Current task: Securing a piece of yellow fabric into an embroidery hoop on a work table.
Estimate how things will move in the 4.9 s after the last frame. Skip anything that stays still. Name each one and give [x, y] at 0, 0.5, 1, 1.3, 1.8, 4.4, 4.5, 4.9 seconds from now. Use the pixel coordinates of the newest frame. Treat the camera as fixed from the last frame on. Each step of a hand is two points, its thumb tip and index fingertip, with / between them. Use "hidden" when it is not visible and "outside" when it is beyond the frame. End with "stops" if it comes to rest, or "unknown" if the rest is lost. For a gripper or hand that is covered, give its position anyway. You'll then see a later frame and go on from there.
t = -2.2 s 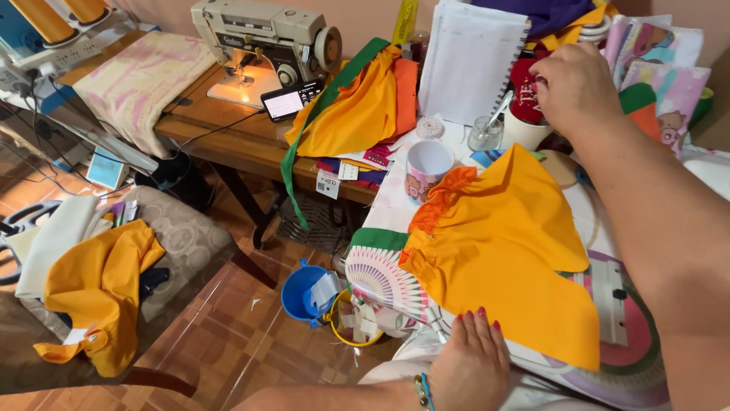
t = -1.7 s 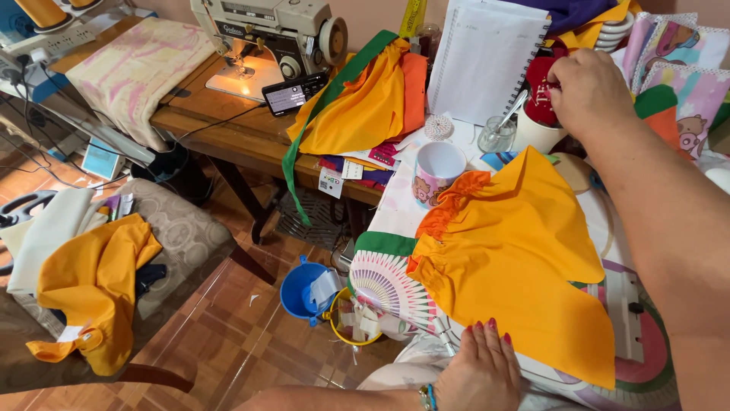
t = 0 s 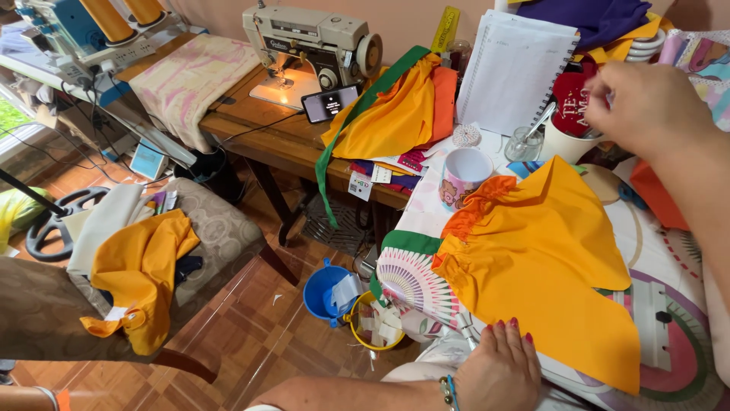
yellow gathered fabric with orange waistband: [538, 265] [551, 263] [564, 270] [564, 257] [559, 257] [587, 222] [586, 221] [586, 209]
left hand: [528, 362]/[527, 337] [532, 369]/[532, 335] [544, 355]/[541, 336] [514, 331]/[514, 333] [508, 329]/[509, 328] [590, 262]/[596, 261] stops

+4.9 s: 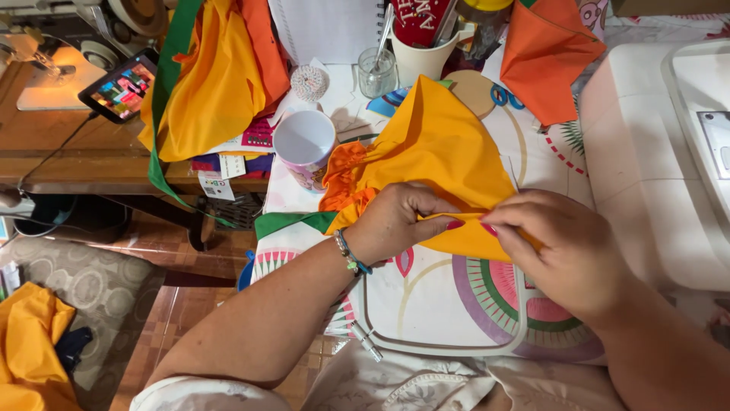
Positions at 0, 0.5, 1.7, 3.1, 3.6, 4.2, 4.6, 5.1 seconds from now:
right hand: [495, 223]/[491, 215] [484, 216]/[465, 208] [486, 218]/[467, 209] [480, 222]/[473, 215] [479, 227]/[469, 223] [476, 229]/[469, 223] [475, 229]/[468, 224] [483, 224]/[475, 221]

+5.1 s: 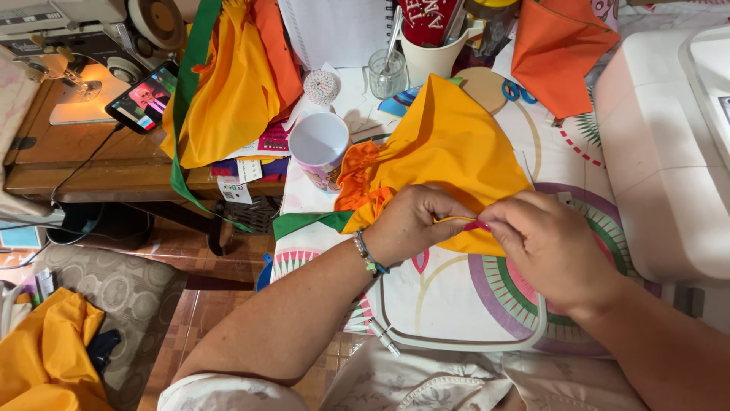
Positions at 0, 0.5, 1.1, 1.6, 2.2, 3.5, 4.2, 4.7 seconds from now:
yellow gathered fabric with orange waistband: [440, 158] [440, 160] [442, 159] [442, 161] [442, 160] [443, 183] [439, 198] [437, 219]
pink cartoon mug: [319, 148] [319, 148] [319, 148] [319, 148] [319, 148] [322, 136] [313, 110] [313, 110]
left hand: [472, 225]/[477, 224] [468, 226]/[467, 222] [466, 229]/[468, 225] [468, 234]/[471, 230] [467, 226]/[470, 221] [349, 157]/[313, 98] [332, 195]/[327, 207] [365, 284]/[332, 257]
right hand: [494, 221]/[486, 218] [492, 222]/[485, 217] [486, 230]/[480, 219] [481, 232]/[483, 222] [488, 222]/[490, 216] [476, 260]/[470, 258] [476, 304]/[473, 293] [412, 250]/[407, 219]

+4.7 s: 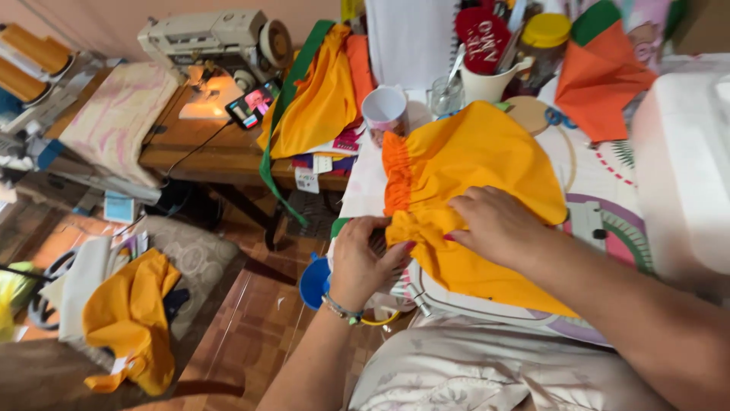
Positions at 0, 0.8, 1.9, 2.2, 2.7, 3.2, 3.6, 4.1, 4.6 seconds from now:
yellow gathered fabric with orange waistband: [477, 205] [478, 203] [493, 222] [486, 217] [489, 213] [212, 308] [371, 382] [370, 366] [444, 231]
white stabilizer strip: hidden hidden [558, 154] [559, 153] [560, 155] [456, 189] [456, 198] [451, 192] [535, 196]
left hand: [411, 247]/[387, 223] [425, 249]/[421, 228] [419, 238]/[417, 235] [408, 235]/[412, 238] [417, 233]/[419, 234] [153, 408]/[197, 355] [364, 334]/[382, 280] [399, 334]/[401, 304] [511, 130]/[495, 141]
right hand: [453, 232]/[451, 208] [507, 252]/[498, 246] [560, 157]/[558, 143] [564, 163]/[559, 146] [553, 165]/[565, 146] [543, 165]/[558, 167] [546, 179]/[557, 179] [546, 183]/[553, 181] [550, 183]/[558, 174]

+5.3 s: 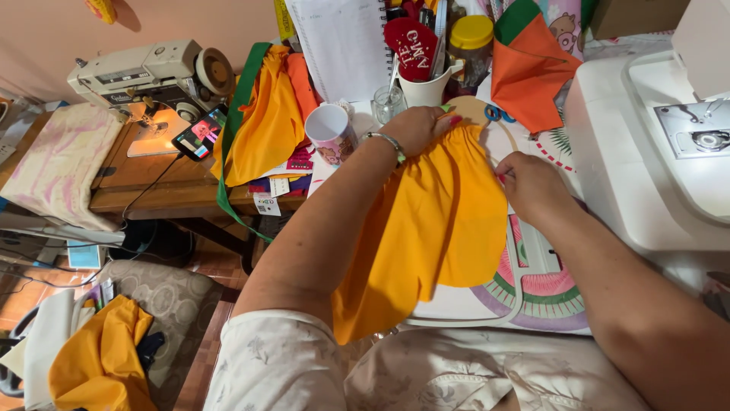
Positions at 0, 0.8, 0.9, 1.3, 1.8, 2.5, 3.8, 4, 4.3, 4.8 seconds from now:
yellow gathered fabric with orange waistband: [428, 226] [411, 231] [408, 234] [416, 225] [410, 230] [407, 220] [409, 211] stops
white stabilizer strip: [502, 179] [498, 184] [498, 185] [500, 186] [501, 183] [475, 158] hidden hidden hidden hidden
left hand: [456, 117]/[447, 125] [407, 215]/[371, 204] [384, 224]/[354, 211] [337, 193]/[335, 196] [362, 198]/[374, 179] [422, 213]/[426, 187] [424, 214]/[427, 185] [425, 214]/[428, 186] [428, 210]/[439, 182] [449, 173]/[456, 161]
right hand: [507, 176]/[501, 173] [498, 190]/[498, 181] [498, 189]/[499, 181] [496, 190]/[502, 183] [498, 188]/[500, 181] [483, 154]/[487, 151] [480, 157]/[485, 139] [467, 206]/[460, 175] [463, 219]/[481, 176] [465, 219]/[483, 177]

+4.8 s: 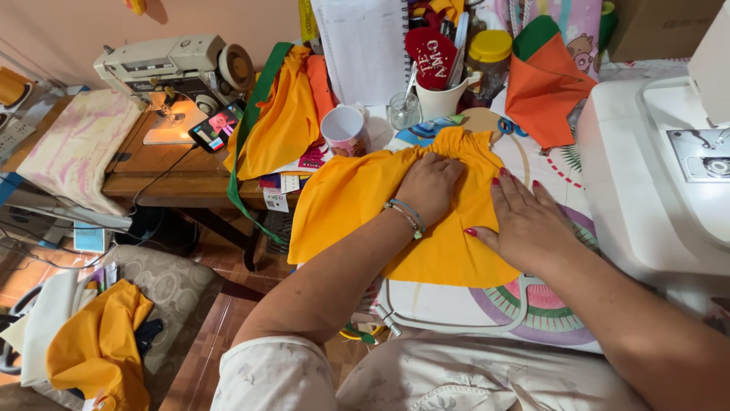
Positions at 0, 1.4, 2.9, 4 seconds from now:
left hand: [459, 179]/[467, 167] [413, 173]/[408, 161] [414, 187]/[415, 167] [441, 216]/[423, 175]
right hand: [473, 223]/[493, 184] [463, 223]/[485, 183] [467, 226]/[488, 185] [489, 204]/[492, 174]

